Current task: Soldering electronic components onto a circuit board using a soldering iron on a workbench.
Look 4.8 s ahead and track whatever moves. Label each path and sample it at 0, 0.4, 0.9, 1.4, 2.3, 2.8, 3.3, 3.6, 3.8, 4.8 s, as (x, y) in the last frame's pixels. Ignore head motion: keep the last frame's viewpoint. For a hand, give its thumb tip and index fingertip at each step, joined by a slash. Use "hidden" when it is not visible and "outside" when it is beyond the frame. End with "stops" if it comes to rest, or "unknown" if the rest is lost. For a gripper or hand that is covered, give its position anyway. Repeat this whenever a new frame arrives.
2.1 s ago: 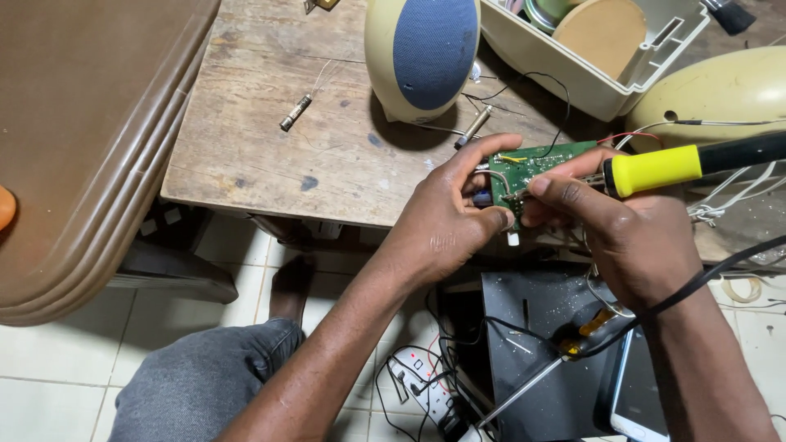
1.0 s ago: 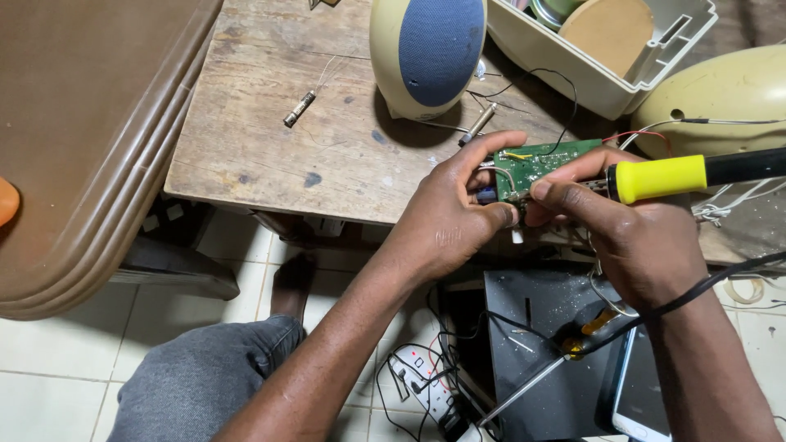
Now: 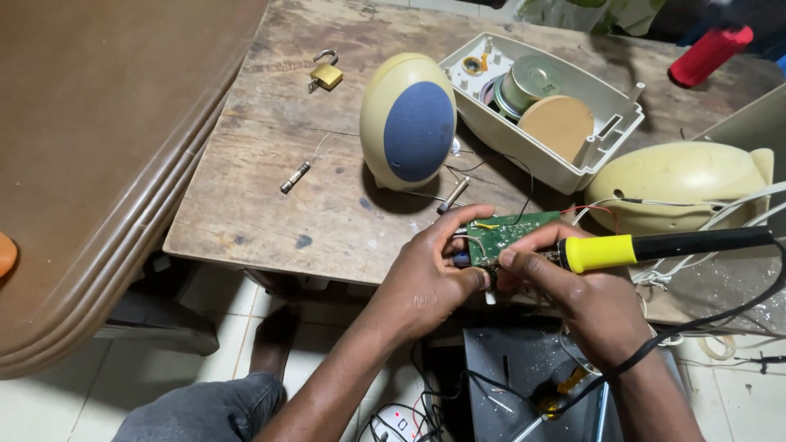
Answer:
right hand: (511, 257)/(513, 263) (513, 254)/(518, 260) (513, 254)/(518, 257) (505, 253)/(515, 261) (494, 253)/(500, 262) (502, 248)/(513, 255) (498, 251)/(507, 257) stops

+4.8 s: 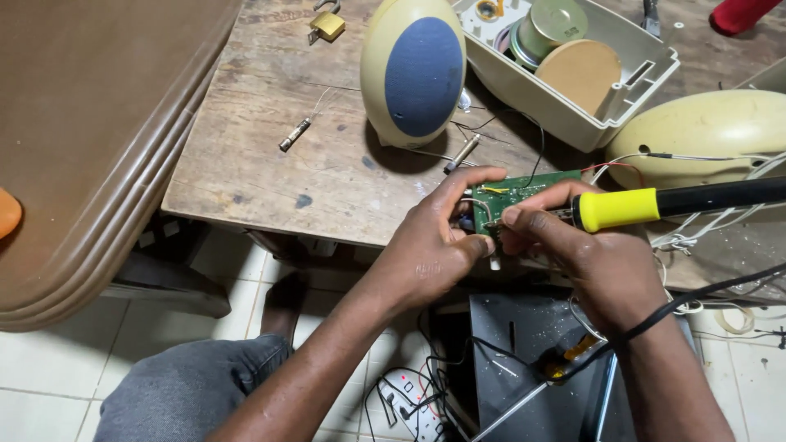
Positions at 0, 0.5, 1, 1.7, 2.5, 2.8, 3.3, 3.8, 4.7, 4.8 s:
yellow and black soldering iron: (617, 209) (619, 213) (627, 206) (625, 210) (624, 211) (623, 212) (654, 209) (628, 213) stops
right hand: (509, 213)/(519, 220) (511, 218)/(517, 228) (515, 212)/(526, 215) (513, 213)/(524, 218) (509, 213)/(521, 218) (510, 213)/(520, 222) (533, 207)/(547, 210) (527, 208)/(531, 211) stops

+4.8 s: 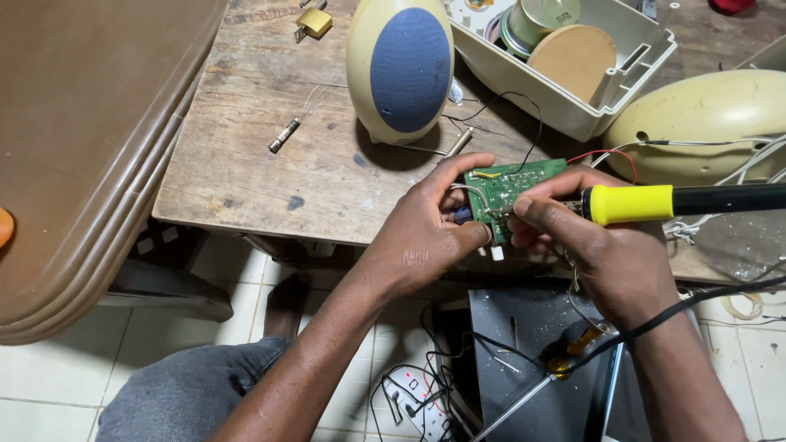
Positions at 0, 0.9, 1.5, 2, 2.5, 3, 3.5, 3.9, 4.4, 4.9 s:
yellow and black soldering iron: (630, 204) (639, 198) (643, 197) (641, 200) (643, 199) (647, 196) (648, 189) (648, 199) (654, 207) (662, 256)
left hand: (478, 230)/(499, 161) (489, 228)/(500, 163) (484, 234)/(501, 165) (485, 233)/(503, 165) (487, 231)/(503, 166) (505, 249)/(501, 161) (503, 249)/(497, 164) (503, 249)/(497, 164) (502, 249)/(496, 166) (501, 240)/(490, 162)
right hand: (521, 202)/(529, 207) (536, 191)/(545, 195) (539, 191)/(548, 196) (540, 213)/(548, 218) (548, 218)/(553, 222) (548, 217)/(552, 221) (548, 215)/(551, 224) (548, 215)/(544, 221) (555, 217)/(552, 228) (559, 231)/(545, 233)

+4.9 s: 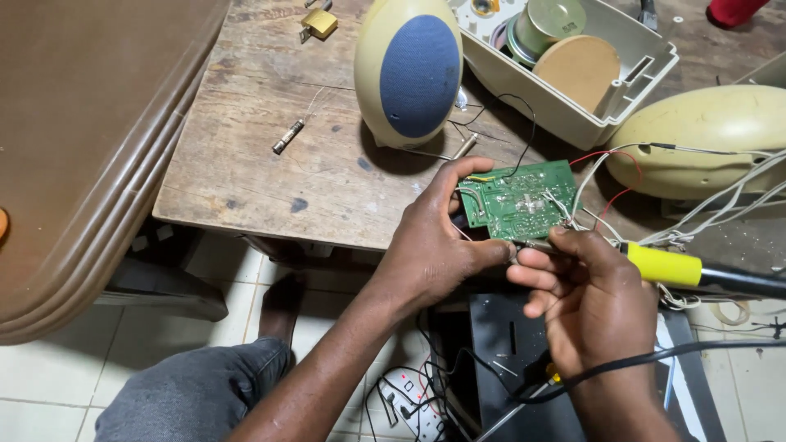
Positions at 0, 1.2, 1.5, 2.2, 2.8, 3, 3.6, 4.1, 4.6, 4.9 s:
yellow and black soldering iron: (662, 265) (661, 274) (656, 287) (650, 295) (673, 273) (670, 272) (661, 281) (641, 307) (667, 295) (661, 290)
right hand: (561, 238)/(547, 240) (561, 241)/(551, 243) (560, 248)/(556, 249) (558, 250)/(559, 253) (575, 243)/(564, 241) (570, 242)/(561, 241) (564, 246)/(561, 245) (557, 251)/(558, 255) (571, 246)/(562, 248) (566, 243)/(560, 246)

